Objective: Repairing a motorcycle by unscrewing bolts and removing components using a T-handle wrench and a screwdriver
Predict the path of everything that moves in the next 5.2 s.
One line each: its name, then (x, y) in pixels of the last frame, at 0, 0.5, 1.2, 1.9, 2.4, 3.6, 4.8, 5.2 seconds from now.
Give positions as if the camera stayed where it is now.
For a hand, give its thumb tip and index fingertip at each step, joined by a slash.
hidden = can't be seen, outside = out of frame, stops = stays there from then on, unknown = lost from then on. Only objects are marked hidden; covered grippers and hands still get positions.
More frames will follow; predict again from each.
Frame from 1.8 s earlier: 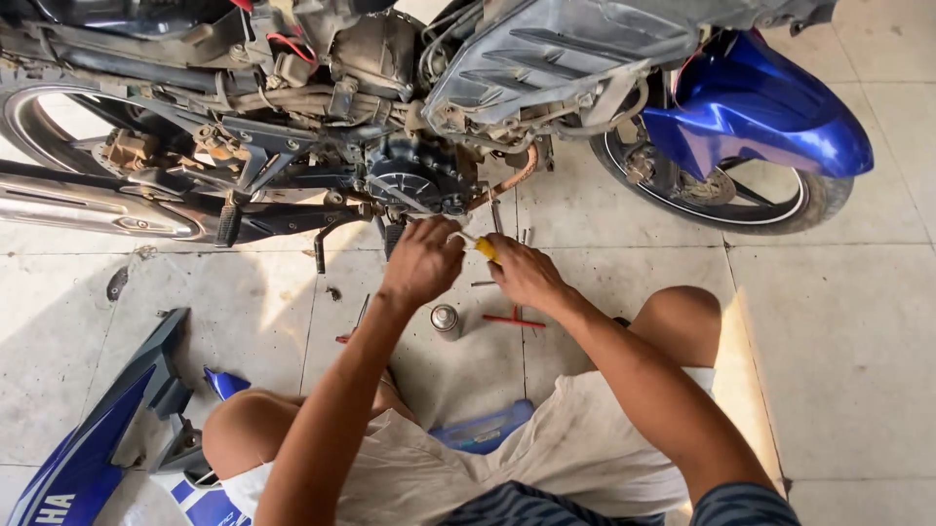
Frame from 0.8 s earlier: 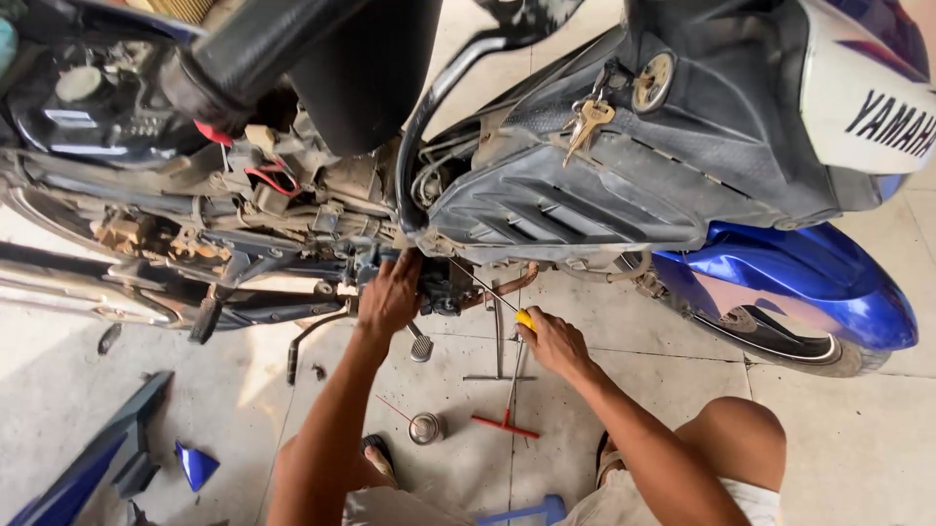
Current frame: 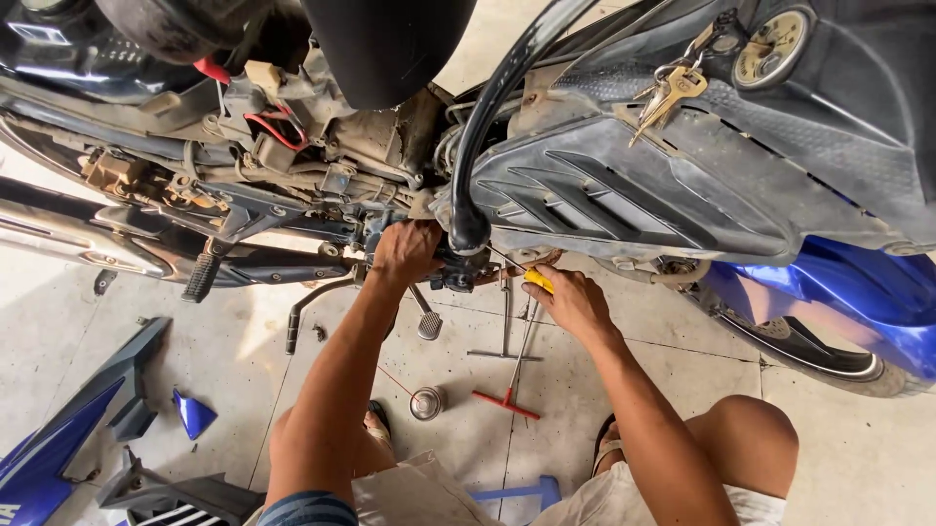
yellow-handled screwdriver: (525, 270) (526, 270) (488, 298) (499, 299) (508, 299) (500, 304) (510, 306) (494, 304)
left hand: (439, 263)/(428, 238) (444, 260)/(429, 243) (438, 261)/(428, 247) (439, 236)/(440, 237) (438, 248)/(437, 248) (453, 242)/(431, 243) (442, 222)/(440, 204) (454, 210)/(447, 206)
right hand: (527, 284)/(536, 271) (526, 286)/(534, 274) (482, 320)/(494, 310) (498, 326)/(509, 312) (504, 327)/(513, 310) (495, 328)/(502, 311) (507, 330)/(513, 318) (493, 326)/(495, 316)

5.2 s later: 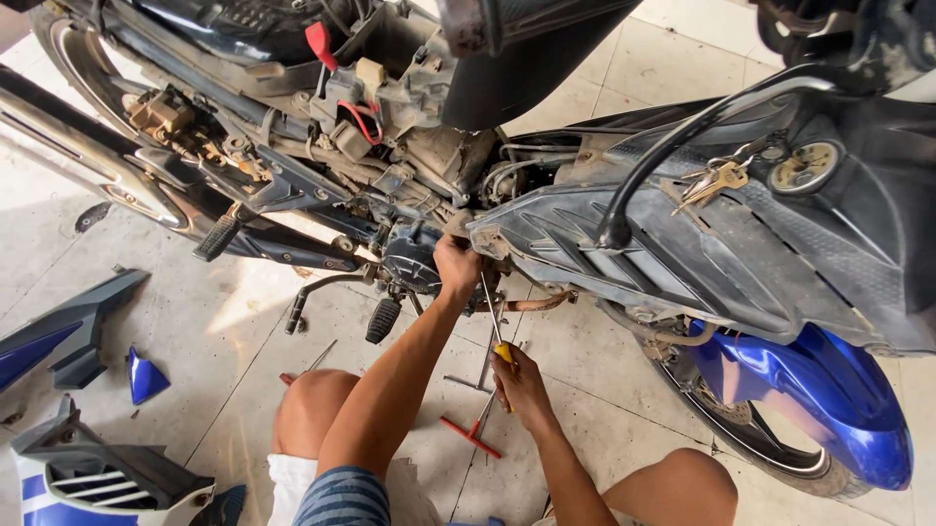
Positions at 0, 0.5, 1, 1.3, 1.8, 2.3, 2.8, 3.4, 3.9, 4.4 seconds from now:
yellow-handled screwdriver: (497, 335) (492, 336) (490, 340) (500, 339) (495, 336) (506, 334) (501, 328) (494, 338) (517, 358) (518, 412)
left hand: (483, 239)/(477, 233) (465, 253)/(455, 232) (463, 268)/(468, 260) (477, 262)/(476, 255) (471, 258)/(475, 253) (476, 257)/(468, 262) (476, 258)/(469, 267) (481, 266)/(470, 259) (477, 259)/(484, 271) (475, 234)/(480, 265)
right hand: (493, 355)/(494, 347) (484, 357)/(485, 349) (479, 357)/(479, 350) (493, 356)/(495, 348) (486, 355)/(487, 346) (494, 359)/(500, 346) (497, 351)/(500, 341) (483, 359)/(493, 347) (503, 378)/(511, 370) (505, 423)/(521, 419)

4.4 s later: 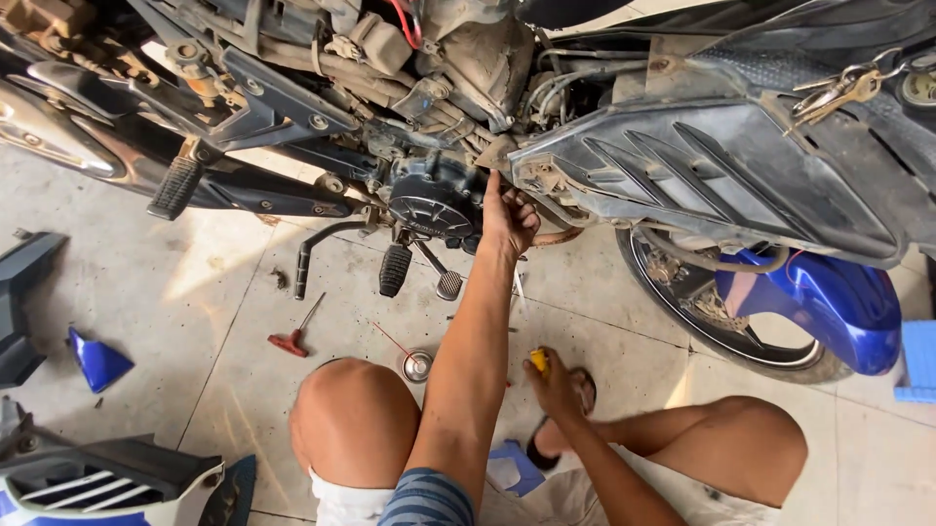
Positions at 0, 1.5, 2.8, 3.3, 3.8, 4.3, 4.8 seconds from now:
yellow-handled screwdriver: (534, 345) hidden hidden hidden hidden hidden (468, 326)
left hand: (495, 161)/(503, 197) (496, 162)/(501, 191) (503, 160)/(513, 184) (508, 166)/(519, 186) (513, 162)/(532, 180) (509, 163)/(525, 175) (509, 162)/(517, 183)
right hand: (525, 358)/(536, 351) (556, 202)/(541, 206) (549, 191)/(542, 196) (547, 193)/(543, 198) (527, 197)/(527, 183) (528, 213)/(531, 186) (531, 206)/(530, 186)

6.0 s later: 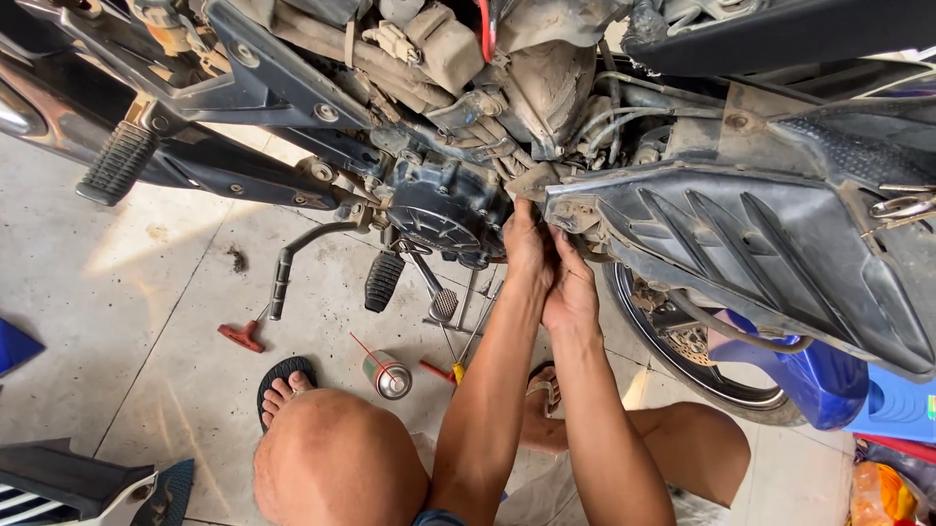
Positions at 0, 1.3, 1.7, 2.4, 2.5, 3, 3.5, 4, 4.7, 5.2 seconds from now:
left hand: (527, 185)/(535, 211) (529, 243)/(546, 258) (495, 275)/(510, 286) (457, 294)/(470, 302) (452, 291)/(465, 299) (540, 223)/(547, 234) (528, 216)/(534, 218) (522, 212)/(523, 219) (515, 206)/(500, 207) (523, 212)/(513, 214)
right hand: (563, 240)/(553, 227) (587, 233)/(585, 242) (593, 234)/(595, 245) (562, 226)/(561, 222) (569, 223)/(557, 217) (576, 230)/(569, 229) (588, 237)/(581, 227) (523, 251)/(552, 220) (469, 229)/(486, 206) (511, 212)/(502, 222)

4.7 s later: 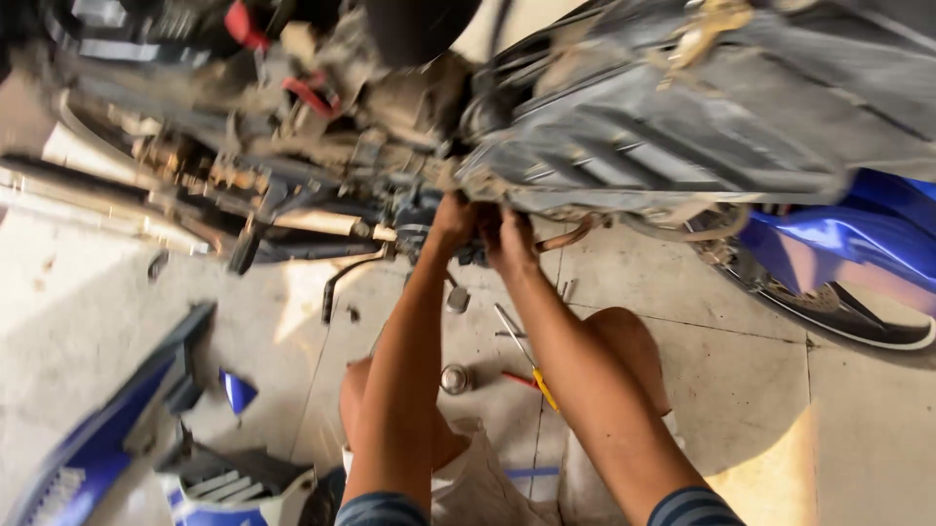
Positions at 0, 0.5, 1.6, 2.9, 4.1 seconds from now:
left hand: (483, 198)/(482, 204) (480, 199)/(480, 204) (475, 212)/(478, 214) (460, 187)/(465, 184) (475, 182)/(511, 191)
right hand: (478, 232)/(490, 211) (492, 205)/(489, 215) (512, 194)/(490, 218) (520, 194)/(514, 205) (526, 200)/(519, 195)

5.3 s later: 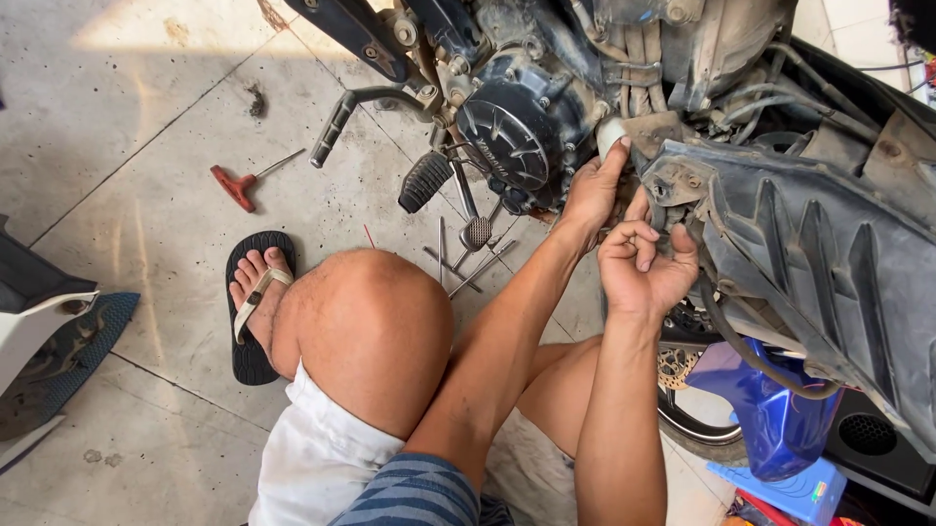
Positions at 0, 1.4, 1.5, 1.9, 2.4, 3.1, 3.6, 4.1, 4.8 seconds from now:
gray cylindrical starter motor: (613, 140) (612, 135) (617, 135) (616, 137) (624, 146) (584, 207) (584, 193) (572, 176) (566, 199)
left hand: (629, 145)/(628, 171) (617, 139)/(625, 154) (621, 142)/(625, 159) (626, 147)/(634, 158) (614, 127)/(620, 161) (595, 247)/(581, 203) (596, 232)/(585, 189) (599, 217)/(603, 161) (579, 211)/(606, 192)
right hand: (682, 232)/(660, 193) (688, 238)/(658, 194) (692, 237)/(646, 193) (695, 230)/(647, 186) (704, 232)/(650, 190) (630, 247)/(627, 222) (568, 264)/(586, 223) (586, 188)/(585, 185) (588, 175)/(567, 183)

